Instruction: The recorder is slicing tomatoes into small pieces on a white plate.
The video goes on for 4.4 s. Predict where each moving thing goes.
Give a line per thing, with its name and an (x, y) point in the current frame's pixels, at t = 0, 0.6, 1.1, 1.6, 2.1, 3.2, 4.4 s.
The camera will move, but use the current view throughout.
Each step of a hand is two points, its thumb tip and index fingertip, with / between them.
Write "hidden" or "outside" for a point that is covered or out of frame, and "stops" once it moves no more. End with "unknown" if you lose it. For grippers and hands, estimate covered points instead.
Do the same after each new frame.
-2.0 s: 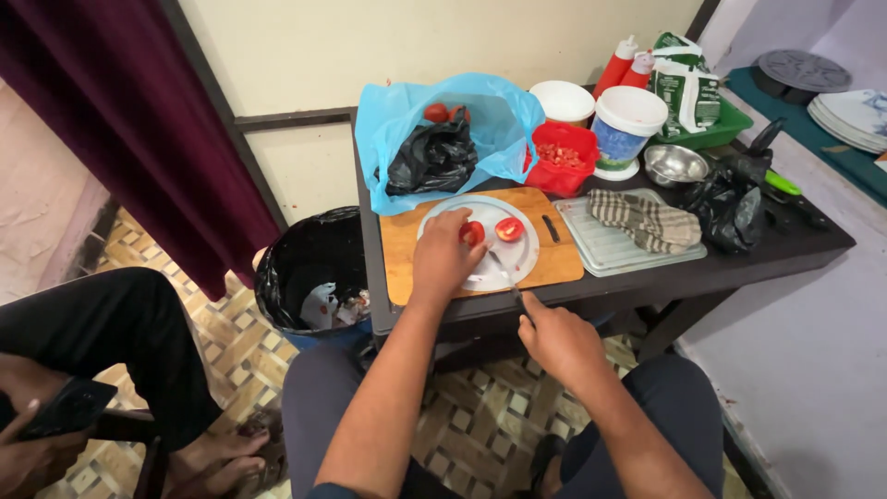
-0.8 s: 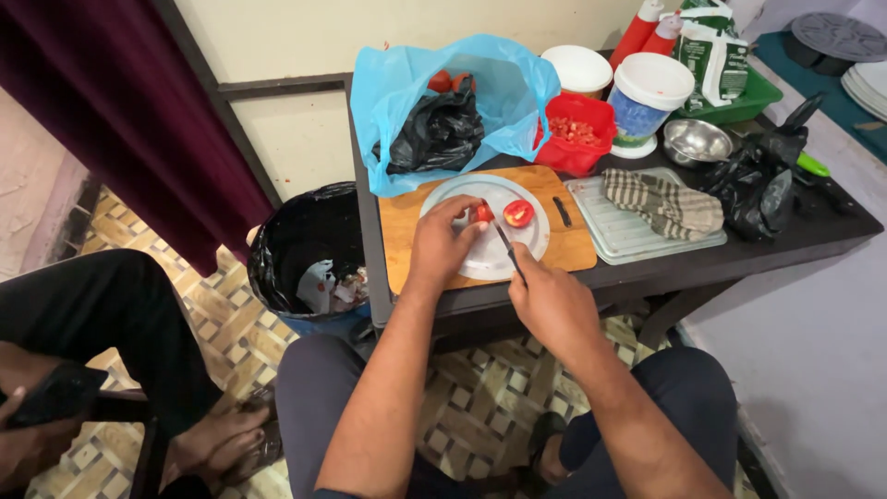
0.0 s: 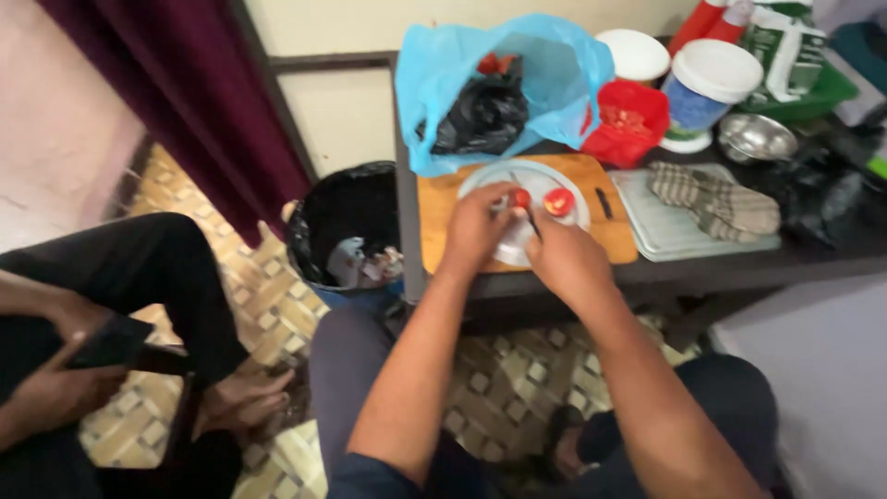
black-handled kitchen knife: (528, 213) (522, 214) (523, 211) (542, 250) (589, 233) (529, 234) (529, 226)
tomato wedge: (520, 200) (517, 192) (518, 190) (510, 181) (498, 199) stops
left hand: (521, 214)/(516, 188) (516, 211)/(513, 178) (517, 206)/(513, 174) (517, 194)/(503, 168) (505, 197)/(491, 175) (501, 212)/(506, 190) (502, 210)/(496, 186)
right hand: (532, 242)/(536, 213) (525, 229)/(528, 210) (525, 232)/(528, 214) (555, 290)/(558, 256) (592, 270)/(602, 236) (533, 262)/(535, 227) (540, 271)/(544, 234)

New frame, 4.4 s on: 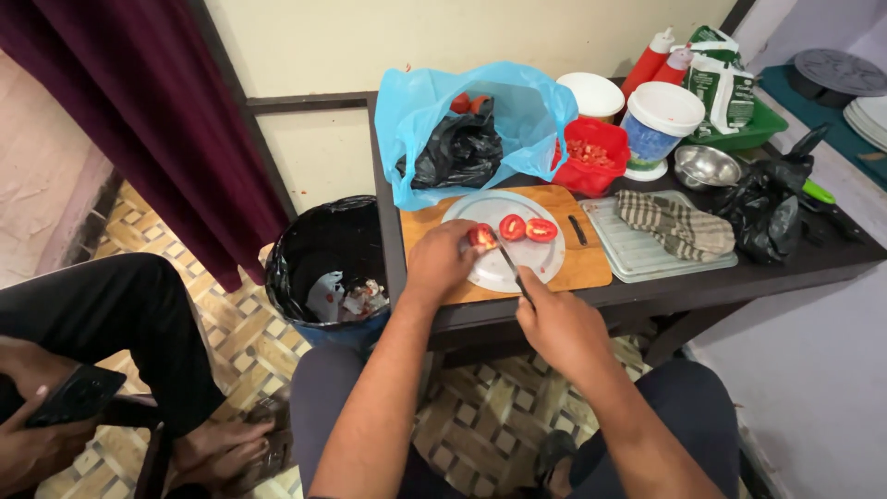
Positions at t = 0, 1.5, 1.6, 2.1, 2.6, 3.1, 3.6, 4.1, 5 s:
black-handled kitchen knife: (509, 262) (514, 302) (512, 300) (512, 300) (509, 273) (362, 236) (354, 227) (348, 220) (517, 228)
thin tomato wedge: hidden hidden hidden (462, 227) (465, 230) (351, 214) (343, 208) (337, 218) (411, 232)
left hand: (482, 248)/(475, 225) (480, 254)/(473, 236) (475, 246)/(467, 243) (455, 234)/(449, 232) (458, 232)/(451, 220) (340, 228)/(349, 214) (328, 219)/(342, 204) (328, 228)/(339, 213) (407, 243)/(408, 234)
right hand: (522, 304)/(523, 269) (531, 346)/(530, 308) (529, 347)/(529, 310) (524, 340)/(528, 303) (510, 315)/(521, 281) (392, 263)/(374, 233) (384, 251)/(363, 225) (378, 244)/(357, 216) (533, 263)/(532, 244)

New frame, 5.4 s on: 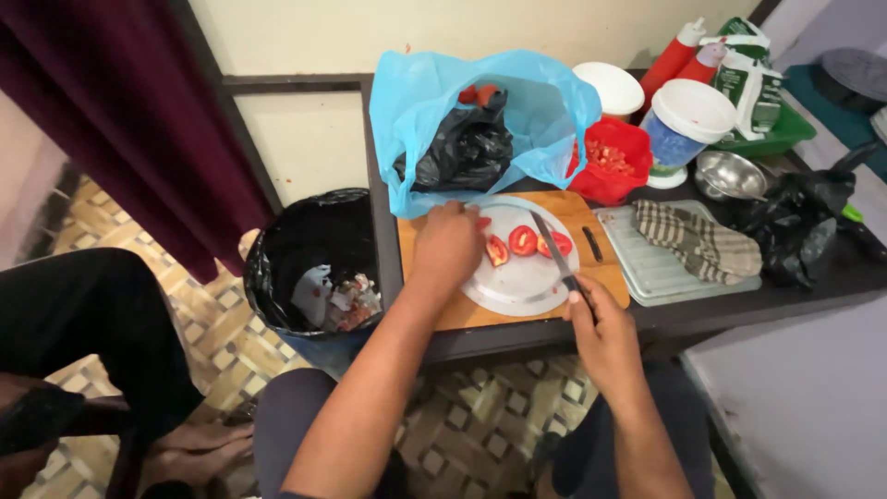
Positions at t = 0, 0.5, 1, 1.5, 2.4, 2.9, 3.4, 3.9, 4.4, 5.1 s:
black-handled kitchen knife: (557, 258) (559, 268) (561, 272) (542, 272) (351, 244) (348, 245) (350, 248) (350, 247) stops
tomato wedge: (496, 251) (501, 245) (502, 249) (470, 239) (331, 214) (320, 215) (318, 216) (311, 216) stops
left hand: (480, 234)/(474, 215) (486, 257)/(493, 224) (500, 256)/(495, 241) (461, 238)/(461, 233) (314, 222)/(326, 214) (307, 224)/(313, 219) (315, 229)/(319, 218) (308, 225)/(322, 220) stops
right hand: (573, 297)/(573, 276) (577, 303)/(574, 284) (579, 305)/(574, 284) (560, 305)/(559, 279) (374, 269)/(361, 242) (369, 268)/(355, 241) (373, 270)/(357, 245) (373, 269)/(357, 243) (371, 265)/(357, 240) (365, 266)/(356, 241)

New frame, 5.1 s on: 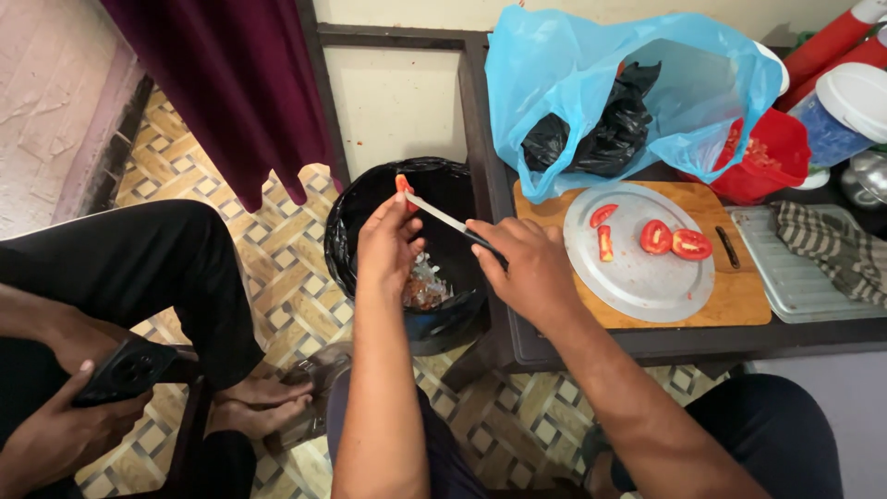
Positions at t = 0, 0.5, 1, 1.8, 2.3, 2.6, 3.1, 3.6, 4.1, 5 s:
black-handled kitchen knife: (456, 225) (459, 225) (463, 223) (463, 217) (469, 220) (470, 218) (577, 230) (715, 247) (707, 243) (457, 228)
thick round tomato slice: (656, 237) (656, 237) (656, 237) (656, 237) (656, 237) (656, 237) (656, 237) (656, 237) (646, 226) (400, 204)
tomato wedge: (403, 186) (405, 187) (415, 193) (404, 185) (402, 182) (401, 180) (447, 193) hidden hidden (631, 212)
left hand: (397, 196)/(408, 194) (392, 194)/(408, 195) (404, 199)/(415, 202) (410, 198)/(410, 185) (406, 194)/(405, 179) (405, 193)/(404, 179) (444, 203)/(445, 194) (636, 207)/(623, 204) (636, 236)/(628, 223) (375, 195)/(396, 187)
right hand: (475, 252)/(468, 224) (482, 252)/(472, 224) (484, 249)/(475, 220) (483, 245)/(476, 219) (490, 247)/(480, 219) (491, 246)/(482, 218) (596, 267)/(589, 245) (723, 282)/(717, 265) (713, 280)/(705, 265) (482, 241)/(475, 223)

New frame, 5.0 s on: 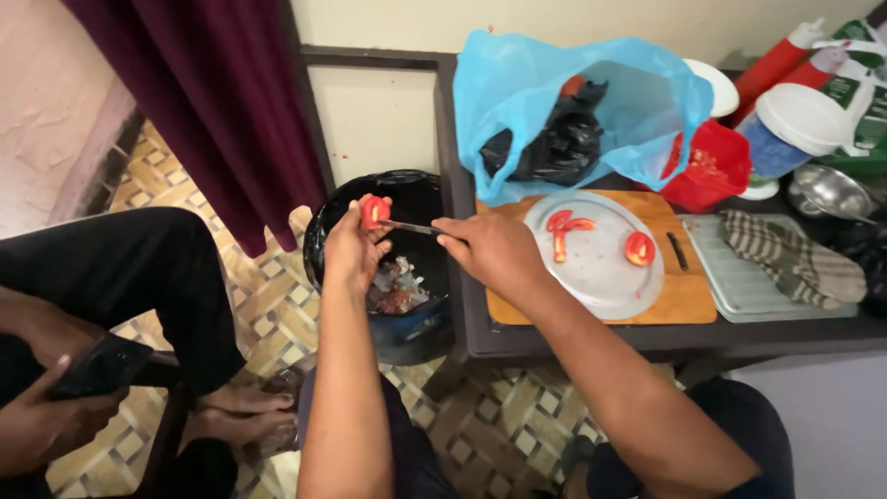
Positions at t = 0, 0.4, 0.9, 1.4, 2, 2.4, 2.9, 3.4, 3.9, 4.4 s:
black-handled kitchen knife: (420, 229) (407, 220) (408, 227) (412, 212) (417, 206) (420, 196) (422, 200) (450, 217) (658, 231) (668, 231)
thick round tomato slice: (374, 211) (366, 215) (368, 218) (372, 210) (377, 186) (378, 183) (377, 171) (371, 197) (593, 227) (581, 221)
left hand: (352, 203)/(372, 195) (352, 208)/(365, 200) (356, 212)/(365, 204) (362, 204)/(373, 196) (368, 182)/(373, 168) (375, 187)/(375, 165) (374, 171)/(369, 157) (364, 196)/(356, 187) (584, 218)/(579, 216) (625, 236)/(632, 209)
right hand: (442, 240)/(437, 225) (427, 234)/(423, 220) (425, 240)/(420, 225) (427, 229)/(424, 212) (431, 222)/(426, 208) (435, 212)/(431, 194) (441, 220)/(433, 203) (482, 241)/(480, 222) (670, 268)/(665, 259) (677, 266)/(669, 257)

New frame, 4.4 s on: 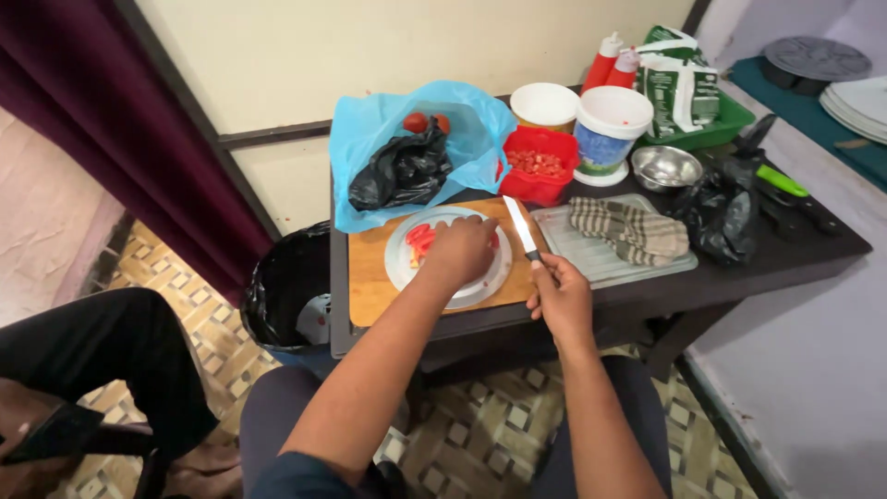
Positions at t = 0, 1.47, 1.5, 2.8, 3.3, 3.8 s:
black-handled kitchen knife: (525, 236) (311, 260) (311, 260) (309, 261) (317, 251) (317, 250)
tomato half: (493, 241) (289, 247) (289, 247) (284, 248) (283, 253) (263, 253)
left hand: (488, 247)/(492, 223) (286, 247)/(293, 233) (286, 247)/(292, 233) (282, 246)/(284, 235) (279, 251)/(281, 240) (263, 249)/(259, 246)
right hand: (536, 264)/(534, 258) (326, 268)/(324, 256) (326, 268)/(324, 256) (323, 271)/(322, 258) (333, 262)/(332, 249) (337, 268)/(336, 251)

